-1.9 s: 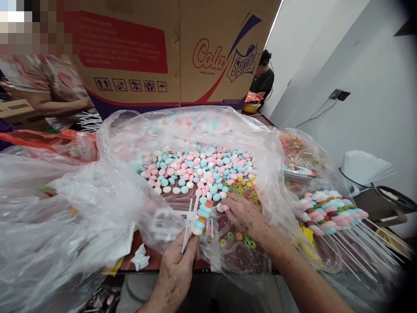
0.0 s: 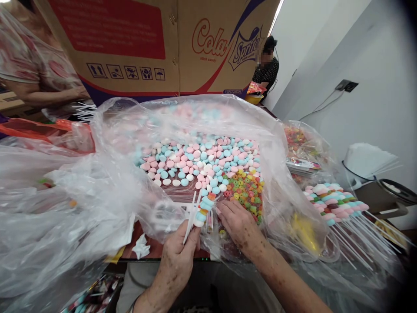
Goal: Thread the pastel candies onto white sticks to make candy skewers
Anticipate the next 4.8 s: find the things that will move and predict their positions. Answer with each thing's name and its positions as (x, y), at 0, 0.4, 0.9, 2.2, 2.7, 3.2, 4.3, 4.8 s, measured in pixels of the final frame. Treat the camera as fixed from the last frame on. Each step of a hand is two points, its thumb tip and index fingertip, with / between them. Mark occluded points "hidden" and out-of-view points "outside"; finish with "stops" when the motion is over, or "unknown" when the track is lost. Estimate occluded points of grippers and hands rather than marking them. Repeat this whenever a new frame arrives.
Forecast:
bunch of white sticks: (192, 217) (199, 217) (203, 218) (190, 216) (190, 212) (190, 208) (187, 211) (186, 211)
candy skewer with orange rings: (205, 210) (212, 213) (215, 213) (205, 215) (347, 190) hidden hidden hidden
pink candy: (219, 210) (232, 196) (229, 193) hidden hidden hidden hidden hidden
right hand: (222, 212)/(213, 208) (228, 197)/(226, 190) (229, 194)/(226, 186) (213, 215)/(208, 193) (353, 180)/(343, 159) unknown

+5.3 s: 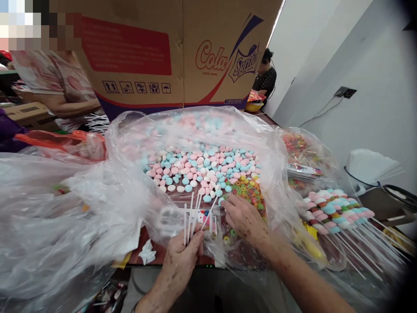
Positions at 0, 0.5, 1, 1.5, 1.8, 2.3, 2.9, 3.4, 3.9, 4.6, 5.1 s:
bunch of white sticks: (192, 218) (192, 218) (192, 219) (192, 220) (200, 222) (205, 221) (203, 221) (201, 224) (198, 224) (198, 225) (201, 224)
candy skewer with orange and green rings: (209, 214) (210, 213) (210, 214) (212, 214) (215, 216) (218, 216) (216, 217) (210, 220) stops
white candy: hidden (233, 198) (227, 196) (223, 205) (226, 199) (229, 197) (226, 200) (216, 208) (208, 221) (209, 222) (211, 222)
blue candy: hidden hidden hidden hidden hidden (232, 195) (228, 197) (218, 204) (210, 217) (212, 218) (213, 218)
left hand: (204, 231)/(207, 233) (203, 231)/(206, 233) (203, 232)/(206, 242) (202, 233)/(206, 240) (204, 235)/(210, 240) (207, 235)/(214, 236) (206, 234)/(212, 236) (204, 235)/(211, 231) (206, 234)/(209, 238) (205, 236)/(210, 234) (205, 235)/(210, 240)
right hand: (229, 210)/(223, 212) (233, 199)/(225, 196) (230, 199)/(224, 199) (227, 207)/(223, 210) (227, 201)/(225, 202) (232, 194)/(231, 191) (229, 199)/(226, 195) (223, 212)/(215, 202) (231, 211)/(221, 199) (241, 210)/(237, 212) (231, 214)/(227, 217)

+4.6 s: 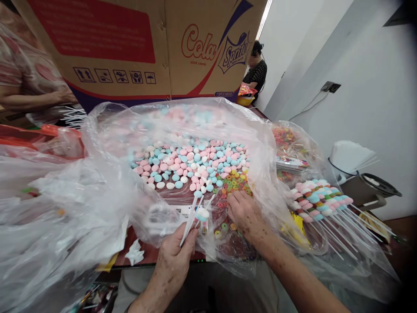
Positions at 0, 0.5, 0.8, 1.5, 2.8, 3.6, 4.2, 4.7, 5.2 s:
bunch of white sticks: (190, 221) (192, 220) (196, 221) (200, 223) (178, 215) (179, 215) (192, 216) stops
candy skewer with orange and green rings: (203, 215) (204, 214) (208, 215) (209, 218) (195, 210) (196, 209) (203, 211) stops
white candy: (201, 217) (203, 217) (207, 218) (209, 222) (193, 217) (194, 216) (201, 216) stops
blue candy: (203, 213) (205, 213) (209, 215) (211, 218) (195, 211) (195, 212) (203, 212) stops
orange gummy ring: hidden hidden (223, 195) (217, 209) (197, 204) (198, 204) (206, 206) stops
blue candy: hidden hidden hidden hidden hidden hidden (218, 185) (213, 194) (215, 190)
right hand: (232, 204)/(228, 206) (222, 208)/(218, 212) (223, 198)/(224, 197) (219, 211)/(214, 207) (203, 191)/(196, 190) (202, 194)/(195, 193) (217, 190)/(213, 180) (216, 198)/(205, 192) (217, 194)/(211, 185)

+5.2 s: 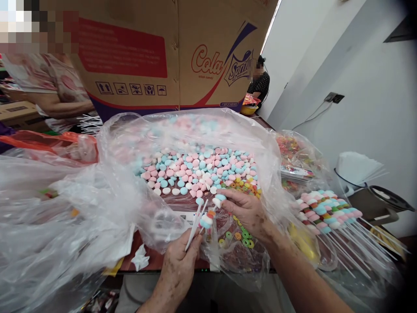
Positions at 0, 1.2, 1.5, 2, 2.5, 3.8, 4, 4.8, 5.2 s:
white candy: (217, 203) (205, 217) (206, 212) (208, 213) (210, 213) (211, 214) stops
blue candy: (220, 197) (206, 214) (208, 208) (210, 208) (212, 207) (213, 209) (212, 209) (214, 210) (215, 211)
right hand: (223, 202)/(216, 192) (213, 220)/(198, 207) (236, 212)/(227, 209) (229, 235)/(225, 238) (225, 232)/(226, 237) (224, 243)/(222, 249) (227, 243)/(222, 248) (226, 238)/(222, 239) (231, 230)/(231, 231)

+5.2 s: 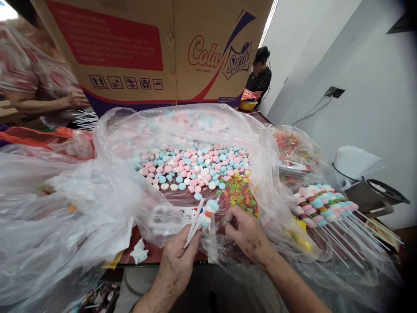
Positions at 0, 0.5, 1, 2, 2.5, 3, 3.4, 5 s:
bunch of white sticks: (194, 223) (203, 234) (203, 234) (202, 233) (201, 227) (181, 219) (178, 218) (183, 219)
candy skewer with orange and green rings: (208, 214) (216, 218) (216, 219) (215, 220) (210, 223) (197, 214) (194, 212) (198, 212)
white candy: (204, 223) (210, 228) (210, 228) (210, 228) (207, 230) (193, 224) stops
blue candy: (206, 218) (212, 224) (213, 224) (213, 225) (209, 227) (195, 219) stops
orange gummy ring: (208, 214) (216, 220) (216, 220) (215, 220) (211, 223) (197, 214) stops
white candy: (210, 210) (218, 216) (219, 215) (218, 216) (213, 221) (198, 210) stops
blue candy: (213, 205) (221, 211) (221, 211) (220, 212) (215, 218) (199, 206) (197, 204) (200, 205)
green gummy ring: hidden (229, 202) (229, 203) (226, 208) (213, 205) (202, 202) (199, 199) (202, 200)
left hand: (199, 233)/(202, 240) (202, 236)/(213, 227) (201, 237)/(213, 229) (202, 237)/(211, 233) (203, 235)/(211, 243) (194, 229)/(193, 243) (192, 227)/(191, 243) (194, 228)/(196, 240)
right hand: (228, 223)/(228, 224) (229, 203)/(230, 198) (231, 204)/(231, 199) (228, 211)/(224, 206) (219, 222)/(213, 219) (220, 183)/(217, 184) (218, 198)/(215, 200) (220, 202)/(216, 205)

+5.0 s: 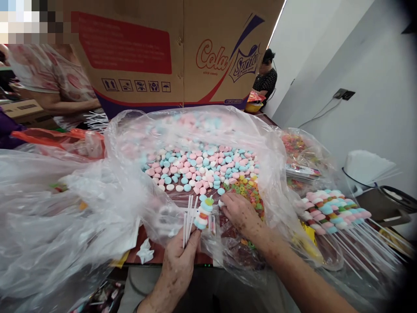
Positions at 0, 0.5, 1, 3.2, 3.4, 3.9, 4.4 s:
bunch of white sticks: (189, 220) (201, 223) (203, 223) (188, 219) stops
candy skewer with orange and green rings: (203, 214) (214, 218) (216, 217) (363, 203) stops
white candy: (199, 225) (209, 229) (210, 228) hidden hidden hidden hidden
blue candy: (201, 221) (211, 225) (213, 224) hidden hidden hidden hidden
orange gummy ring: (203, 216) (214, 221) (216, 220) hidden hidden hidden hidden
white candy: (205, 211) (216, 216) (217, 216) hidden hidden hidden hidden
blue candy: (207, 207) (218, 212) (219, 212) hidden hidden hidden hidden
green gummy ring: (208, 202) (222, 208) (223, 206) hidden hidden hidden hidden
white candy: (221, 203) (228, 196) (226, 200) hidden hidden hidden hidden
left hand: (200, 230)/(201, 242) (205, 235)/(203, 252) (205, 234)/(205, 250) (208, 234)/(202, 236) (206, 230)/(204, 228) (199, 225)/(201, 227) (200, 227)/(203, 231)
right hand: (226, 205)/(222, 207) (231, 195)/(233, 193) (230, 198)/(229, 193) (356, 195)/(353, 187) (336, 176)/(330, 166) (223, 194)/(221, 196) (217, 187)/(213, 185)

